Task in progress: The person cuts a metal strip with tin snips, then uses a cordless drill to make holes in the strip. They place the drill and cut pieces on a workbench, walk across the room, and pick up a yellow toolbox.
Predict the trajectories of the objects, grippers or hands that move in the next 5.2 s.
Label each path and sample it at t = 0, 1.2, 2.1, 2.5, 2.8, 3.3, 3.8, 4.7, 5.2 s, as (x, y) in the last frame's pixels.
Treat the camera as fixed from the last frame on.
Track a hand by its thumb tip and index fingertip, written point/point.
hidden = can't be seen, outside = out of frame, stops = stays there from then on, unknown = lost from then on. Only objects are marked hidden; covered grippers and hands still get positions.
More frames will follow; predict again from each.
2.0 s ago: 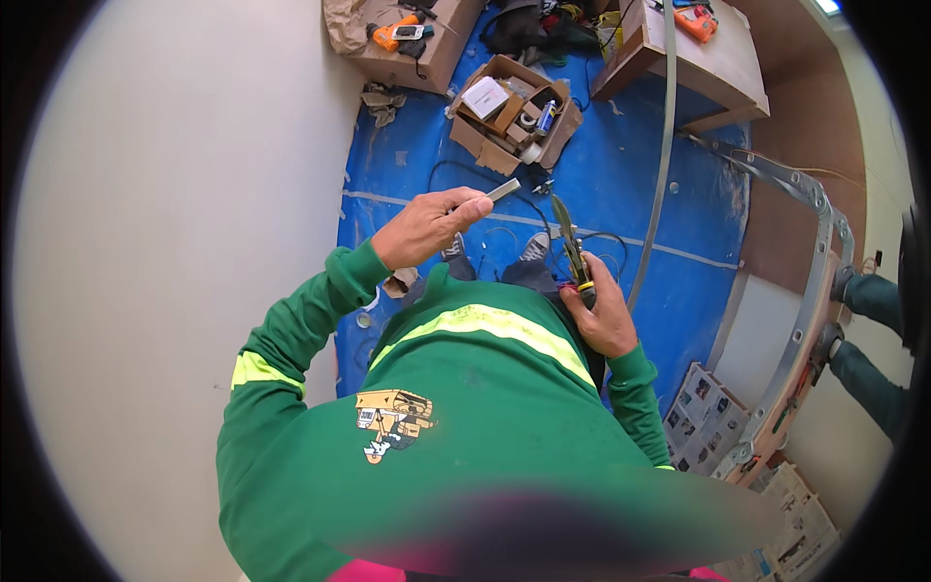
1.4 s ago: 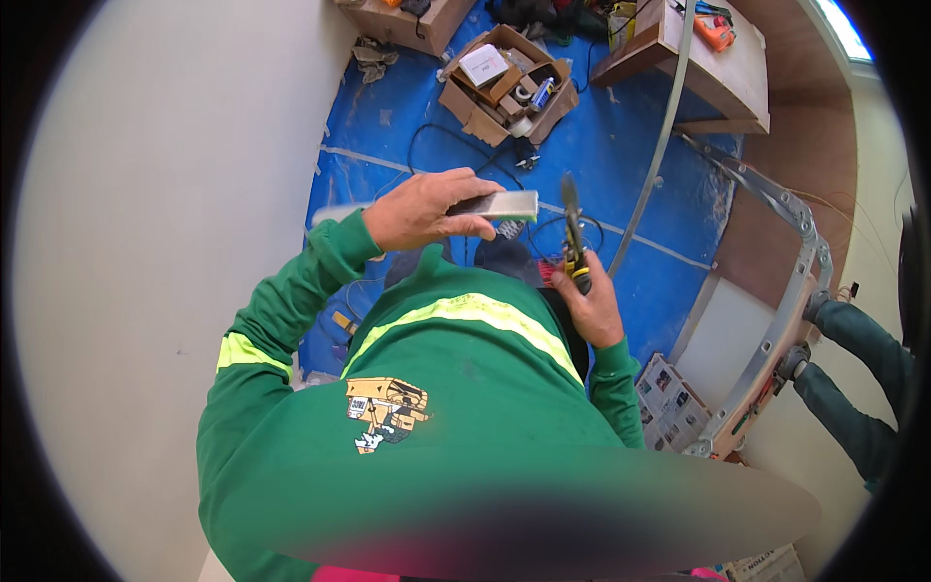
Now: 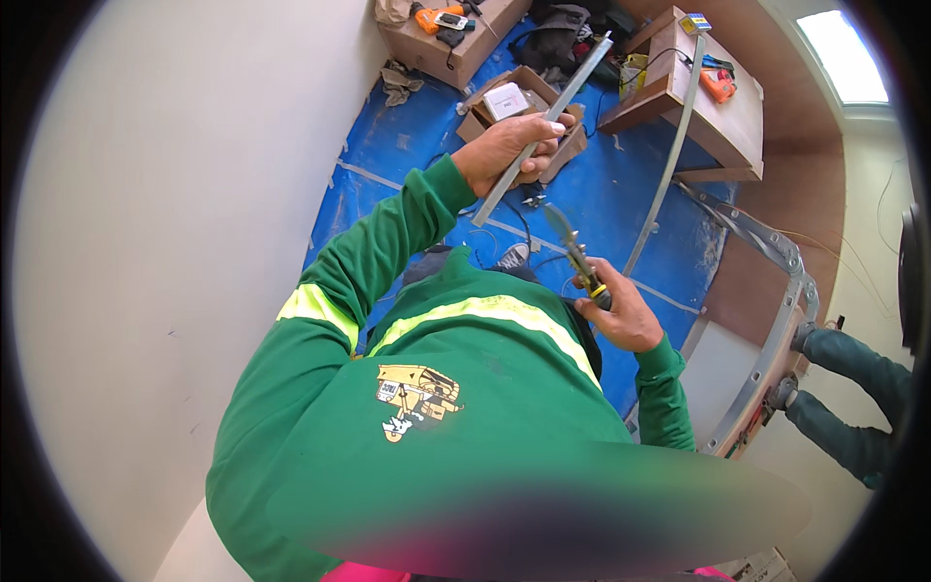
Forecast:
short metal strip: (545, 128) (602, 136) (624, 154) (622, 159) (617, 184) outside outside outside outside
yellow and black tin snips: (579, 259) (569, 248) (573, 261) (568, 260) (577, 254) (583, 191) (561, 160) (567, 186) (563, 185)
left hand: (556, 128)/(572, 125) (625, 150)/(616, 151) (647, 175)/(641, 171) (618, 180)/(612, 156) (605, 204)/(604, 175) outside outside outside outside
right hand: (581, 303)/(581, 264) (571, 286)/(576, 258) (560, 288)/(573, 286) (565, 288)/(572, 292) (590, 282)/(600, 280) (554, 237)/(560, 222) (532, 205)/(542, 188) (533, 223)/(551, 212) (530, 233)/(542, 211)

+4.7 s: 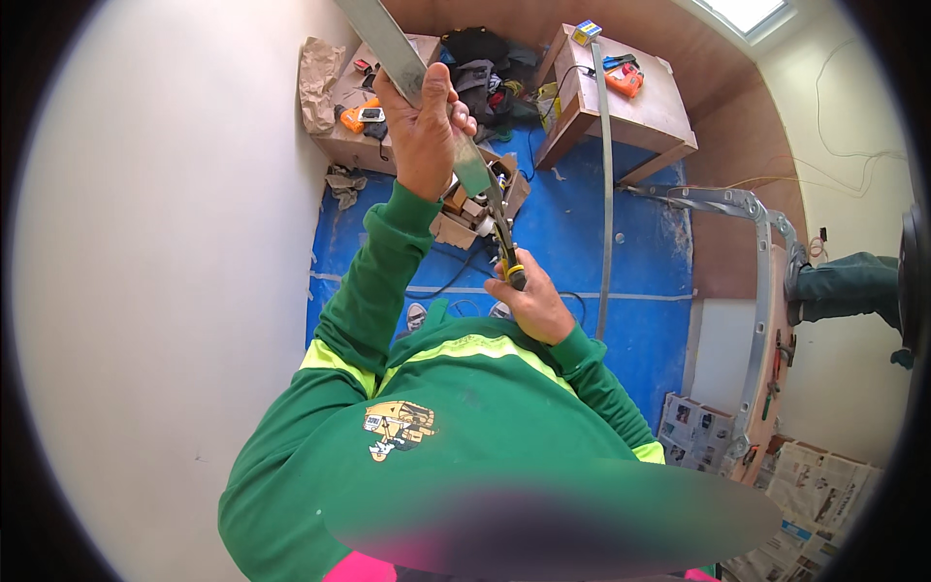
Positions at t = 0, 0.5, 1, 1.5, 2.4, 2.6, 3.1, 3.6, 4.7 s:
short metal strip: (412, 80) (398, 79) (406, 78) (409, 75) (435, 83) (448, 111) (429, 121) (450, 127) (437, 123)
yellow and black tin snips: (505, 240) (501, 240) (500, 239) (498, 238) (504, 235) (502, 241) (499, 252) (494, 242) (499, 170)
left hand: (440, 67)/(420, 65) (424, 65)/(407, 70) (431, 61)/(410, 63) (437, 59)/(414, 60) (456, 61)/(432, 58) (455, 76)/(443, 80) (441, 102)/(433, 111) (464, 110)/(459, 120) (459, 128)/(453, 125)
right hand: (486, 283)/(500, 267) (485, 292)/(491, 269) (485, 289)/(492, 266) (483, 287)/(489, 264) (491, 279)/(492, 268) (491, 289)/(491, 277) (482, 289)/(490, 298) (482, 277)/(489, 287) (470, 219)/(480, 209)

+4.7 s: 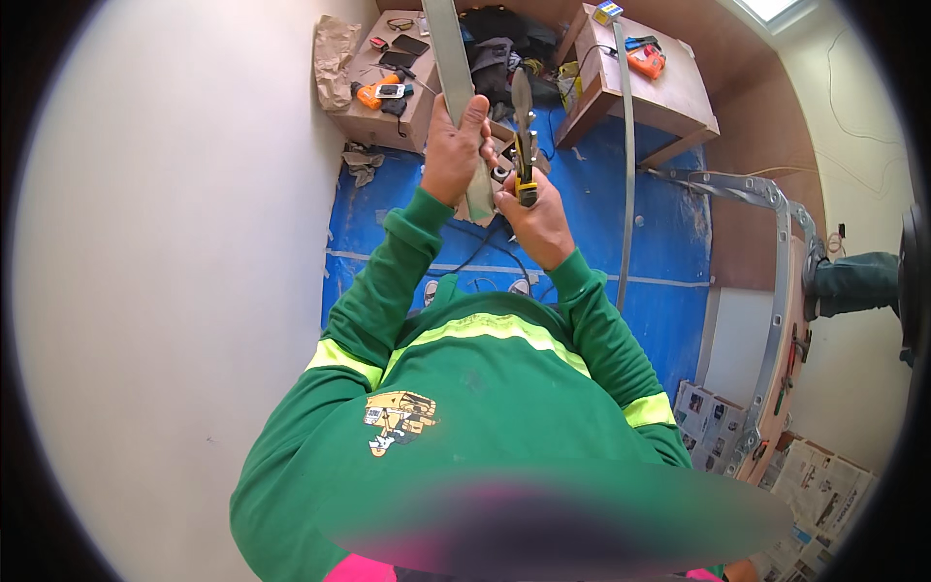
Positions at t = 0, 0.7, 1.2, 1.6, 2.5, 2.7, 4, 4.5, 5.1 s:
short metal strip: (460, 96) (380, 86) (421, 114) (446, 190) (456, 240) (480, 206) (453, 214) (442, 219) (480, 209)
yellow and black tin snips: (524, 145) (511, 235) (571, 172) (555, 178) (563, 251) (558, 250) (541, 241) (551, 235) (535, 227)
left hand: (483, 101)/(476, 99) (372, 78)/(388, 83) (435, 125)/(442, 96) (455, 235)/(437, 179) (491, 181)/(506, 214) (515, 200)/(508, 191) (512, 191)/(490, 193) (528, 197)/(501, 188) (503, 204)/(491, 191)
right hand: (493, 194)/(504, 185) (510, 284)/(517, 269) (532, 192)/(536, 174) (528, 233)/(522, 206) (555, 293)/(567, 256) (549, 290)/(564, 254) (525, 276)/(544, 261) (535, 262)/(544, 269) (528, 253)/(541, 265)

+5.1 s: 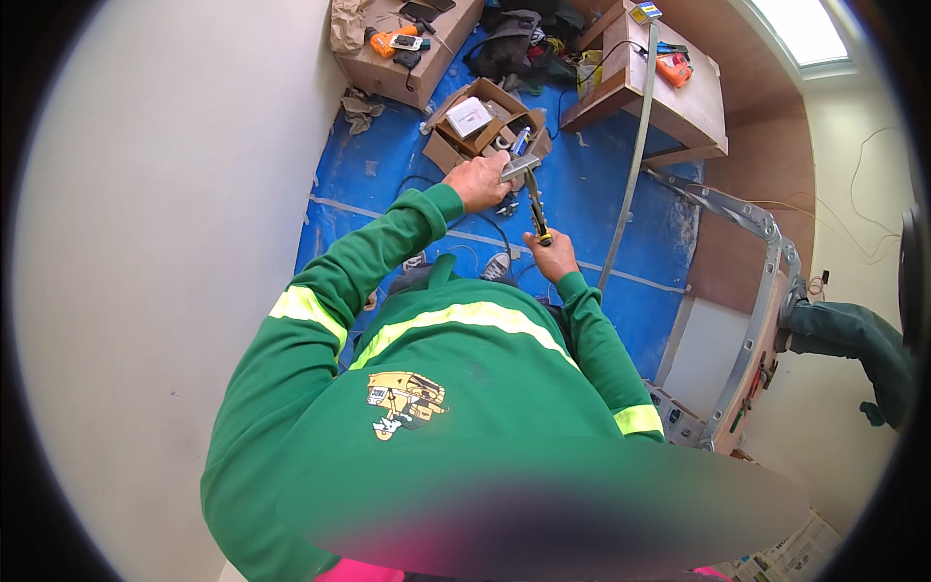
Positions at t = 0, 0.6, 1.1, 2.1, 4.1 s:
short metal strip: (487, 180) (462, 168) (442, 106) (458, 27) (511, 73)
yellow and black tin snips: (537, 208) (537, 200) (543, 162) (526, 217) (539, 232)
left hand: (512, 180)/(501, 164) (508, 165)/(504, 143) (401, 104)/(457, 104) outside/(480, 13) (485, 34)/(527, 78)
right hand: (525, 233)/(536, 247) (526, 233)/(532, 242) (528, 186)/(535, 192) (515, 266)/(528, 254) (525, 266)/(532, 272)

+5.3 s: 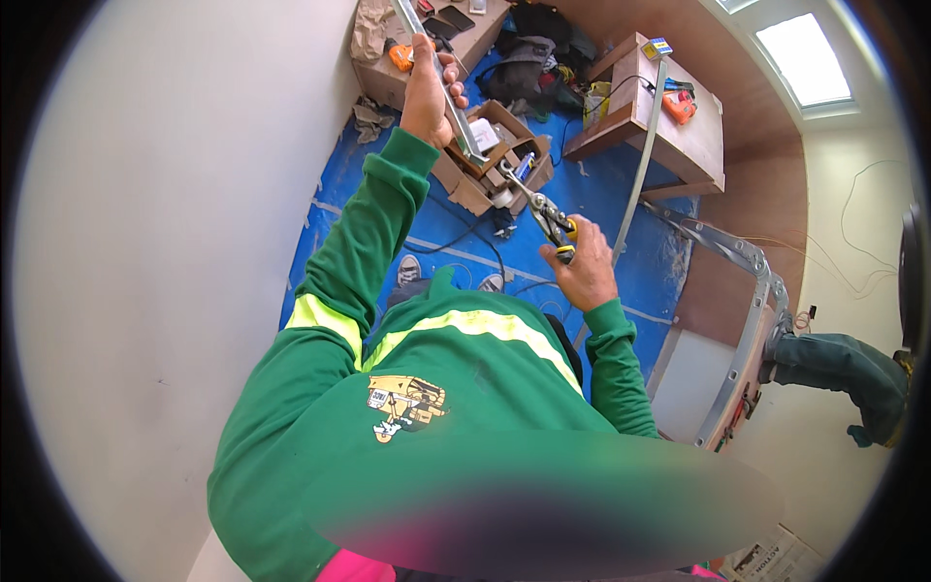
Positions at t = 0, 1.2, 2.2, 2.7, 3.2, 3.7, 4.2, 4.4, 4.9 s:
short metal strip: (433, 70) (423, 138) (302, 87) (387, 80) (471, 66) (645, 119) (703, 146) (705, 137) (672, 67)
yellow and black tin snips: (547, 217) (489, 207) (450, 240) (523, 241) (625, 314) (663, 300) (690, 270) (697, 251) (712, 163)
left hand: (412, 33)/(446, 61) (404, 100)/(438, 138) (261, 88)/(331, 53) (345, 65)/(404, 51) (437, 47)/(499, 56) (653, 94)/(655, 119) (714, 132)/(705, 156) (714, 125)/(707, 147) (676, 53)/(678, 76)
right hand: (545, 253)/(570, 220) (540, 217)/(530, 178) (461, 281)/(481, 240) (498, 277)/(512, 262) (609, 310)/(592, 306) (622, 318)/(618, 308) (652, 286)/(648, 284) (660, 268)/(654, 270) (692, 187)/(678, 198)

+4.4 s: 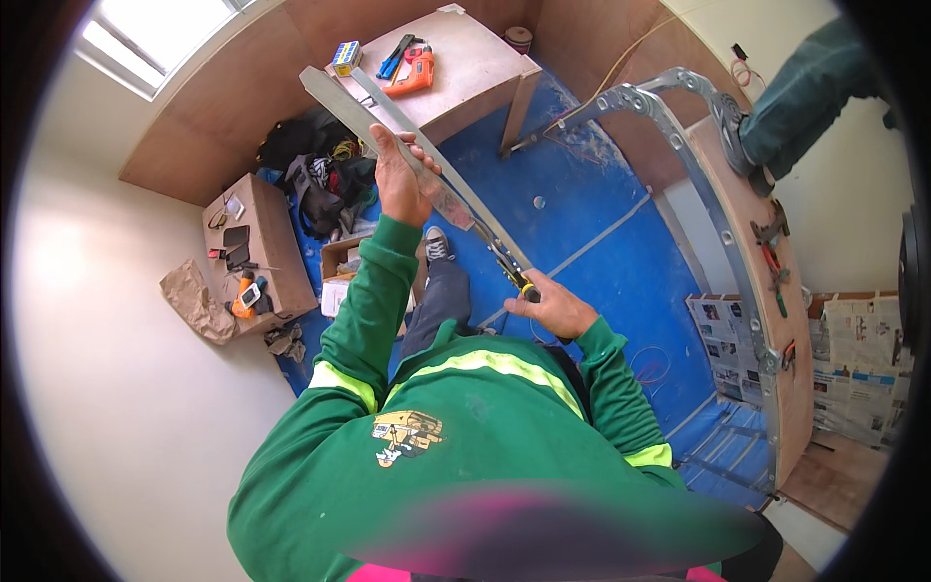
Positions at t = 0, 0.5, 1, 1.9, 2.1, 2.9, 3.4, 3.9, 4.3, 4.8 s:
short metal strip: (387, 144) (325, 104) (309, 90) (306, 96) (311, 138) (347, 148) (344, 121) (302, 157) (276, 203) (355, 165)
yellow and black tin snips: (508, 265) (437, 147) (400, 108) (468, 104) (477, 79) (475, 60) stops
orange power drill: (415, 77) (415, 77) (415, 77) (415, 77) (415, 77) (424, 69) (409, 33) (340, 30) (302, 58) (410, 93)
left hand: (370, 129)/(410, 138) (308, 93)/(341, 95) (292, 80)/(323, 82) (289, 91)/(318, 98) (307, 130)/(320, 145) (347, 154)/(339, 168) (349, 124)/(342, 131) (318, 151)/(321, 162) (277, 207)/(290, 219) (355, 164)/(355, 182)
right hand: (505, 305)/(519, 288) (449, 189)/(470, 191) (412, 144)/(432, 145) (465, 131)/(486, 131) (468, 99)/(497, 99) (427, 87)/(430, 95) (415, 64)/(427, 58) (346, 56)/(355, 43) (312, 95)/(311, 89) (431, 139)/(435, 134)

